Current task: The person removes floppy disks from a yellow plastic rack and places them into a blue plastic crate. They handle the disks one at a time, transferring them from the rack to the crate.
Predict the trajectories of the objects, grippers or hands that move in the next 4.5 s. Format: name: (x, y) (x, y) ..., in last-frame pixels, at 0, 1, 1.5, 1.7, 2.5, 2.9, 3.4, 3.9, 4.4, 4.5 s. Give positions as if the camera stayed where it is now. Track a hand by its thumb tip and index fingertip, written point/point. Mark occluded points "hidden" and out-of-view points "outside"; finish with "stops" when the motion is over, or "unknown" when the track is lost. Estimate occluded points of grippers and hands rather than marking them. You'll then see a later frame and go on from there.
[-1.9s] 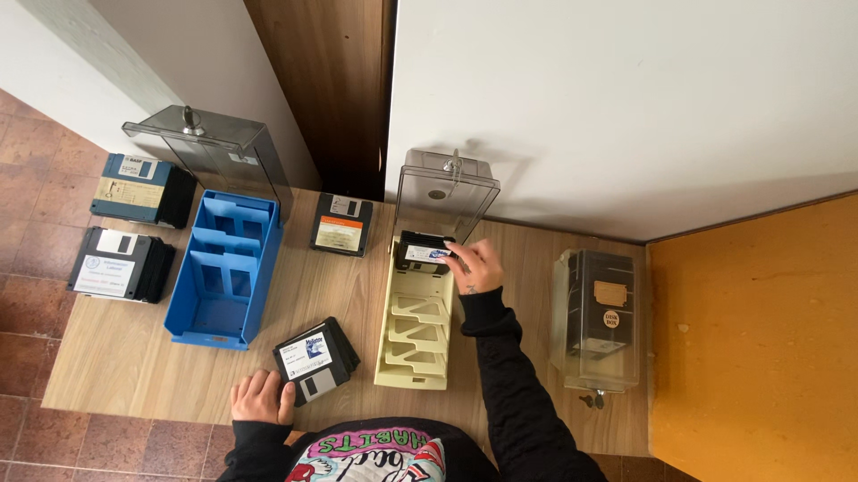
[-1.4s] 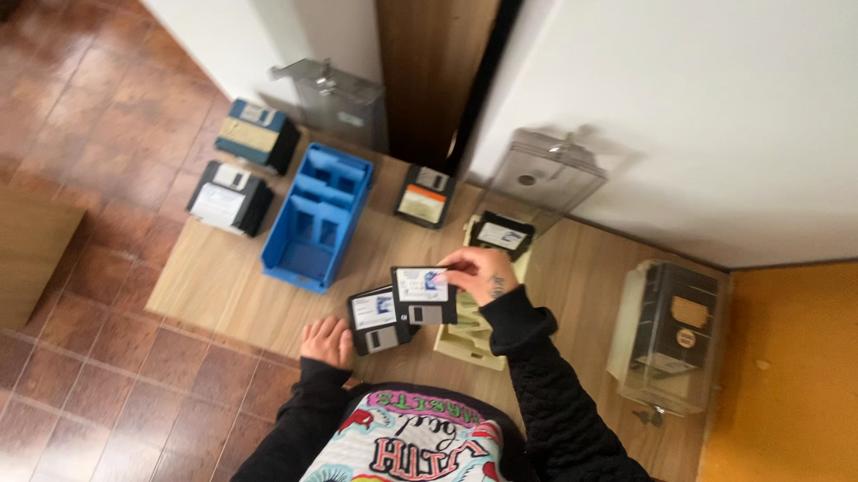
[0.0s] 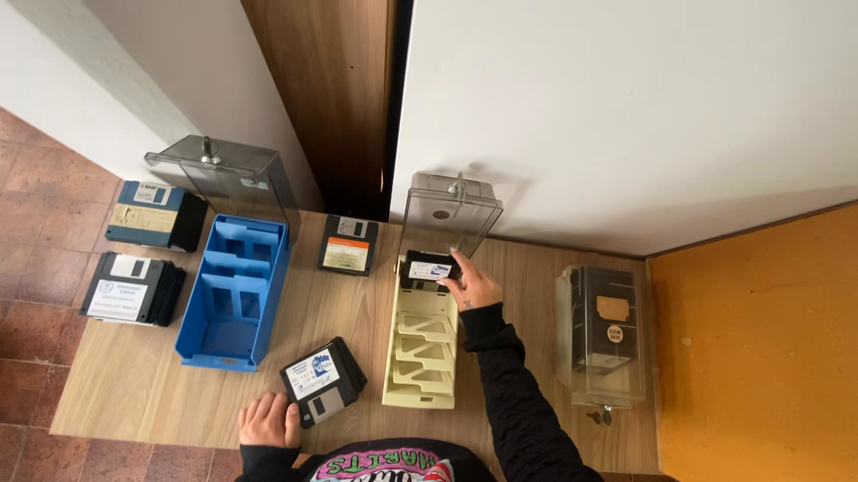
black floppy disk with white and blue label: (429, 270) (317, 385) (313, 385) (309, 386) (309, 386) (309, 386) hidden hidden hidden hidden
black floppy disk with white and blue label: hidden (428, 270) (428, 270) (428, 270) (422, 270) (422, 268) (320, 383) (319, 382) (307, 385) (307, 385)
right hand: (437, 277)/(454, 248) (329, 358)/(331, 344) (340, 355)/(344, 330) (368, 336)/(375, 317) (427, 277)/(437, 253) (435, 263)/(442, 260) (318, 368)/(319, 350) (328, 357)/(327, 328) (416, 283)/(431, 267) (415, 281)/(434, 255)

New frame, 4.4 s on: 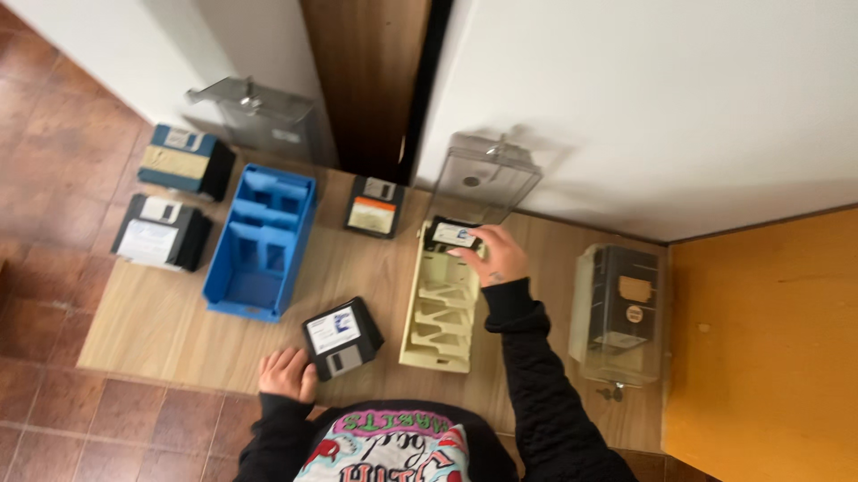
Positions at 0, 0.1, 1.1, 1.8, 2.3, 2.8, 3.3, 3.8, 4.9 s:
black floppy disk with white and blue label: (453, 237) (453, 237) (408, 282) (345, 341) (335, 344) (335, 344) (335, 344) hidden hidden
black floppy disk with white and blue label: hidden hidden (452, 237) (452, 237) (452, 237) (449, 239) (437, 257) (342, 342) (331, 348)
right hand: (450, 250)/(465, 237) (448, 250)/(467, 226) (416, 267)/(425, 260) (353, 318)/(350, 286) (449, 255)/(460, 254) (462, 238)/(468, 231) (451, 254)/(457, 250) (354, 319)/(352, 305) (466, 232)/(463, 226)

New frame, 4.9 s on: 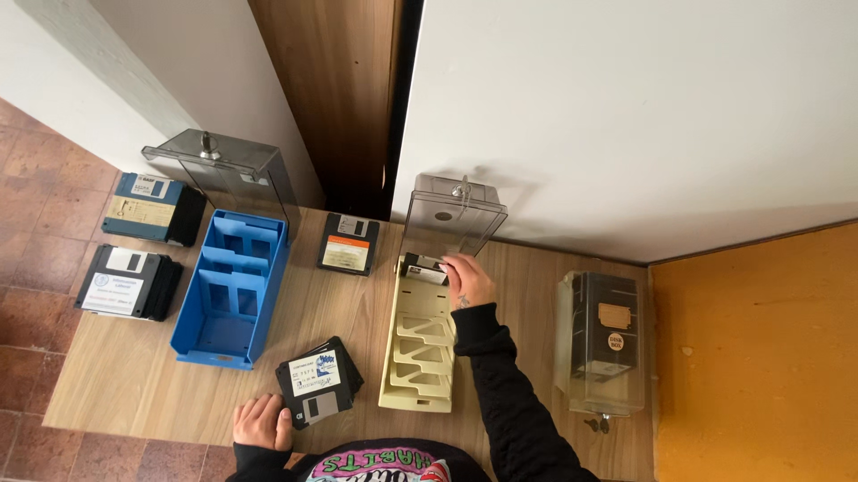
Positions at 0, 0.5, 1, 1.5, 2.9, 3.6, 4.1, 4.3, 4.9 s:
black floppy disk with photo label: (426, 269) (335, 385) (316, 382) hidden hidden hidden hidden hidden hidden
stack of black floppy disks: (319, 383) (319, 383) (319, 383) (326, 375) (325, 375) (323, 377) (327, 376) (333, 370) (347, 329)
left hand: (287, 405)/(282, 410) (282, 409)/(280, 412) (260, 396)/(274, 391) (283, 387)/(285, 358) (326, 415)/(307, 331) (297, 386)/(270, 362) (300, 377)/(283, 355) (302, 370)/(290, 345) (331, 318)/(321, 291)
right hand: (448, 262)/(445, 256) (341, 356)/(341, 345) (323, 361)/(348, 328) (349, 364)/(354, 339) (360, 393)/(311, 340) (336, 358)/(353, 328) (345, 354)/(350, 332) (354, 350)/(357, 328) (364, 318)/(385, 309)

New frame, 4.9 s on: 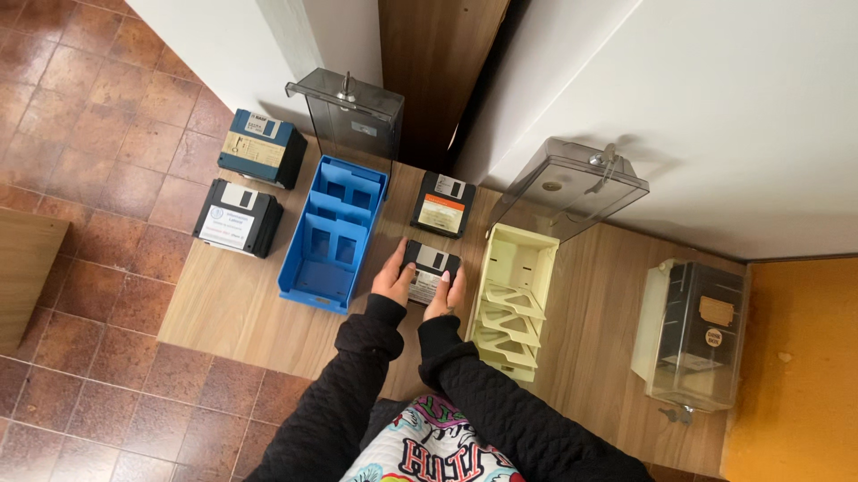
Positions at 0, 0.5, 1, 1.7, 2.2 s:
left hand: (414, 263)/(405, 235) (406, 264)/(400, 235) (406, 272)/(391, 242) (479, 363)/(468, 305) (477, 359)/(467, 299)
right hand: (448, 266)/(465, 261) (450, 268)/(460, 255) (454, 286)/(469, 257) (472, 318)/(512, 271) (486, 269)/(511, 221)

